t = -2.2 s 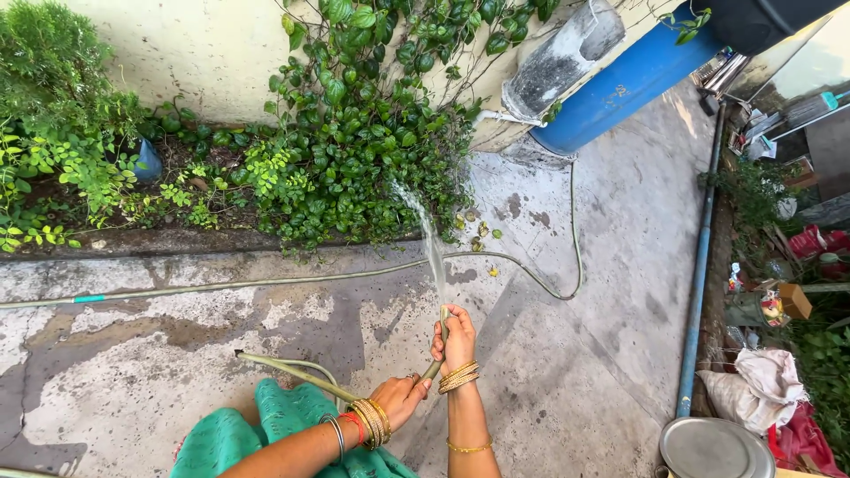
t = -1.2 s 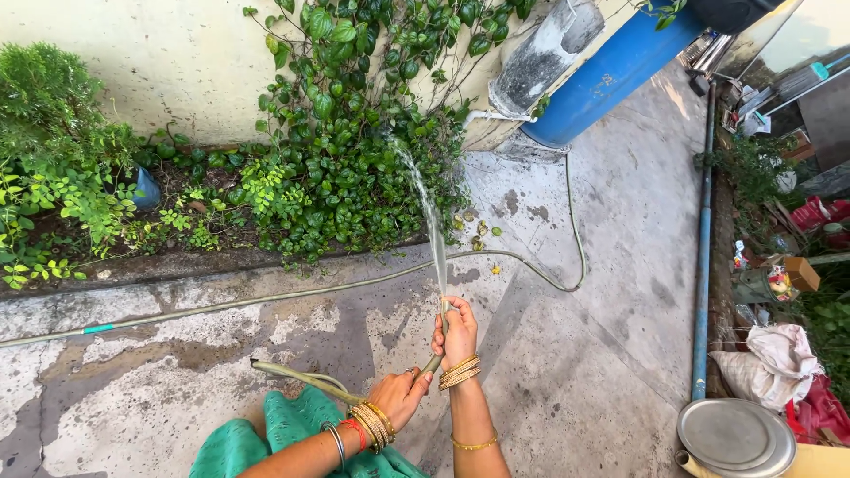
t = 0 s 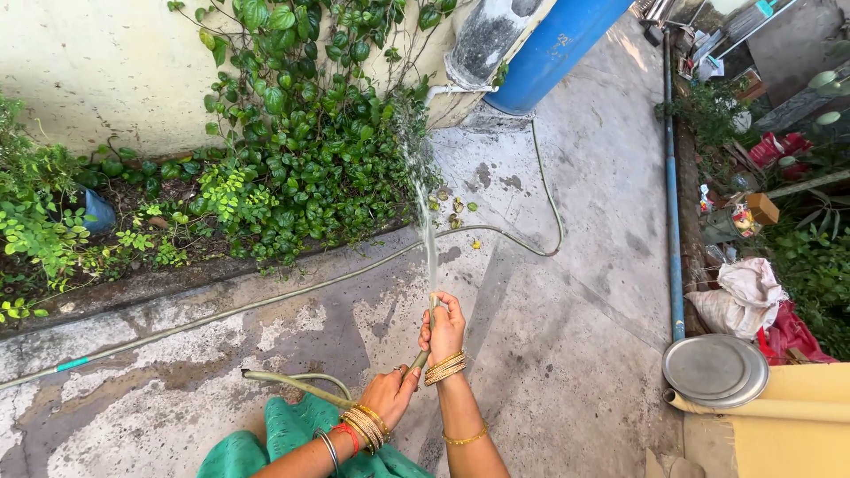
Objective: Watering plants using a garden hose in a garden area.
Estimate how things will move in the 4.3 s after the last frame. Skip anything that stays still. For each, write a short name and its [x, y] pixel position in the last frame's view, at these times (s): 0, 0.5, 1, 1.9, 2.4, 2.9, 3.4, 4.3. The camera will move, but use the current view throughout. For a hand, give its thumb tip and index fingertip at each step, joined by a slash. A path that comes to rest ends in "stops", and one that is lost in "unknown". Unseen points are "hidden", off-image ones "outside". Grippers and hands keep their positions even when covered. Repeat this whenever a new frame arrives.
olive green garden hose: [421, 360] [414, 360] [406, 363] [404, 360] [389, 361] [376, 355] [360, 342] [303, 326]
left hand: [417, 369]/[408, 389] [410, 372]/[405, 392] [404, 373]/[400, 397] [401, 372]/[397, 396] [388, 371]/[390, 395] [377, 366]/[381, 390] [361, 354]/[368, 377] [313, 339]/[326, 349]
right hand: [436, 308]/[434, 296] [426, 307]/[423, 295] [410, 310]/[406, 299] [407, 310]/[404, 302] [383, 306]/[378, 298] [363, 303]/[356, 294] [346, 289]/[339, 284] [253, 281]/[238, 276]

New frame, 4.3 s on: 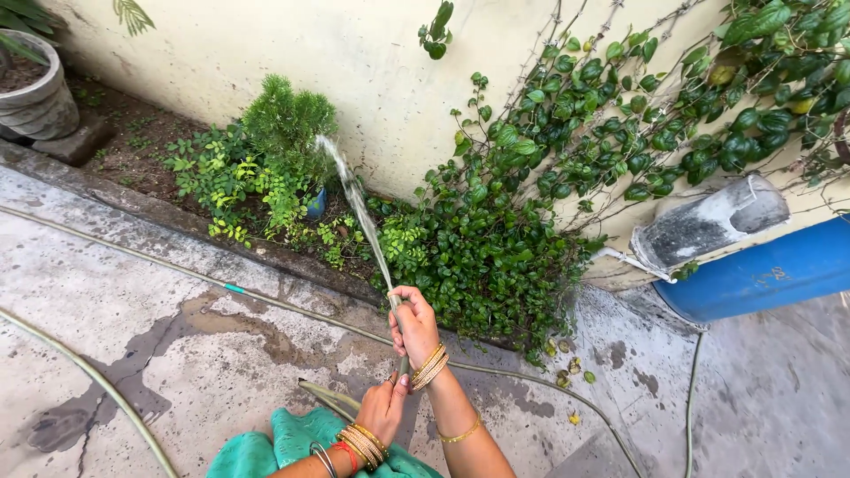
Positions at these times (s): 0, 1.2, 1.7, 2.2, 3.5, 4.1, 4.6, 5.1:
olive green garden hose: [404, 364] [324, 323] [308, 324] [324, 334] [335, 343] [338, 342] [341, 337] [288, 339]
left hand: [403, 379]/[403, 395] [316, 334]/[316, 358] [304, 334]/[307, 359] [318, 343]/[319, 371] [329, 351]/[328, 379] [333, 351]/[331, 380] [329, 343]/[335, 376] [268, 266]/[293, 294]
right hand: [398, 307]/[391, 296] [333, 266]/[330, 255] [319, 264]/[316, 256] [330, 279]/[325, 271] [344, 288]/[340, 282] [348, 287]/[344, 281] [346, 283]/[342, 277] [274, 281]/[267, 274]

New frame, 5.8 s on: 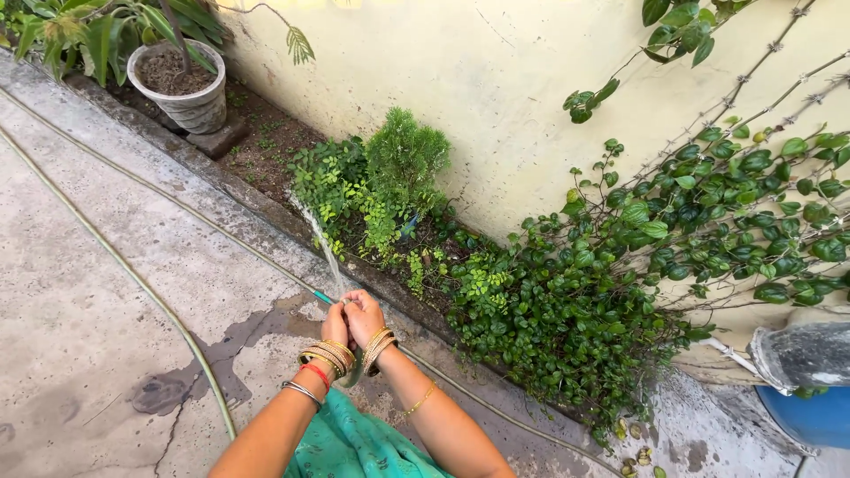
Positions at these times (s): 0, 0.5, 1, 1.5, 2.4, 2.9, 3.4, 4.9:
olive green garden hose: [356, 369] [389, 385] [444, 358] [493, 322] [480, 313] [465, 305] [471, 314] [492, 340]
left hand: [340, 301]/[347, 318] [373, 316]/[389, 329] [416, 305]/[429, 321] [493, 341]/[489, 336] [480, 330]/[474, 335] [466, 319]/[459, 324] [470, 329]/[461, 337] [491, 354]/[481, 361]
right hand: [346, 301]/[343, 298] [381, 318]/[375, 316] [423, 300]/[417, 299] [468, 268]/[459, 265] [454, 261]/[446, 260] [440, 251]/[432, 248] [449, 261]/[441, 258] [470, 289]/[464, 285]

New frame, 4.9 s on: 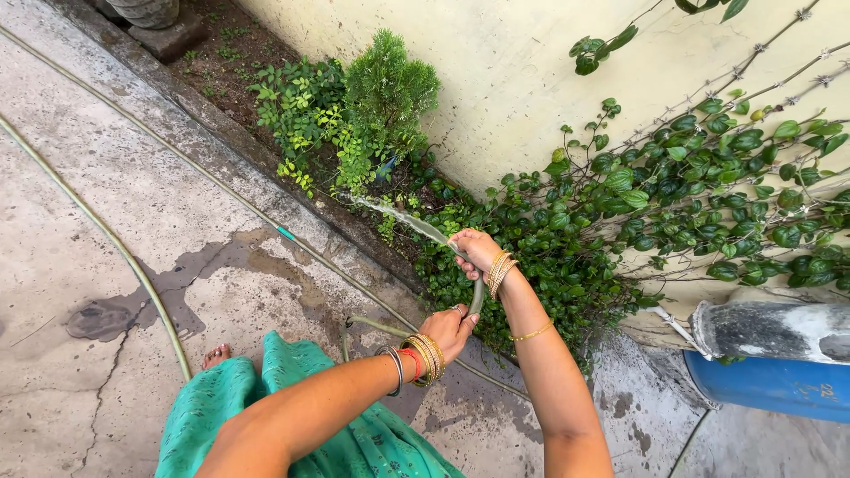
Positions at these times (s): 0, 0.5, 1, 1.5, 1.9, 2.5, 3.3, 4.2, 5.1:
olive green garden hose: [475, 300] [483, 311] [497, 340] [512, 366] [522, 387] [493, 345] [432, 294] [412, 302] [344, 328]
left hand: [475, 315]/[464, 320] [480, 328]/[469, 334] [495, 356]/[480, 361] [507, 384]/[493, 385] [517, 404]/[502, 402] [490, 362]/[476, 365] [434, 311]/[424, 316] [414, 318]/[404, 325] [333, 348]/[323, 348]
right hand: [457, 247]/[452, 243] [468, 261]/[461, 257] [485, 287]/[480, 283] [503, 312]/[499, 309] [517, 331]/[513, 328] [481, 291]/[477, 287] [407, 239]/[402, 233] [395, 236]/[388, 231] [364, 250]/[361, 241]

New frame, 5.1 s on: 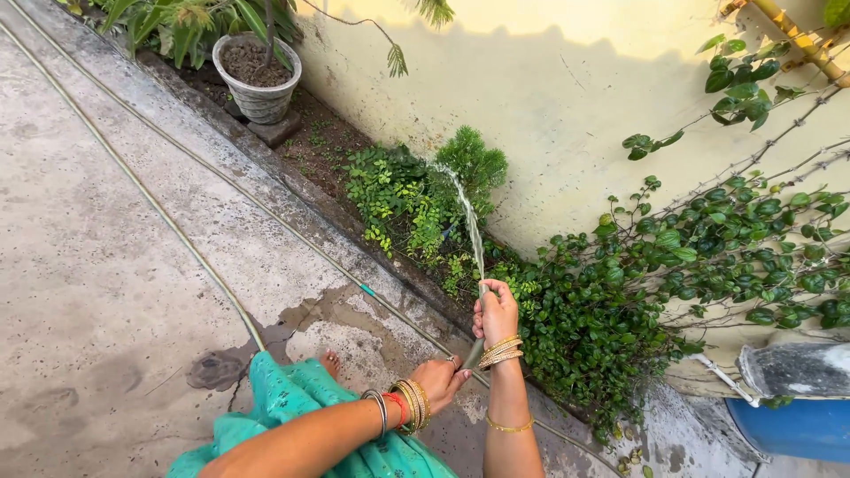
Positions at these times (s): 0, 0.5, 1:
olive green garden hose: [473, 356] [456, 312] [438, 273]
left hand: [468, 371]/[455, 373] [451, 324]/[438, 328] [431, 281]/[421, 288]
right hand: [484, 292]/[481, 285] [472, 257]/[469, 251] [455, 227]/[452, 223]

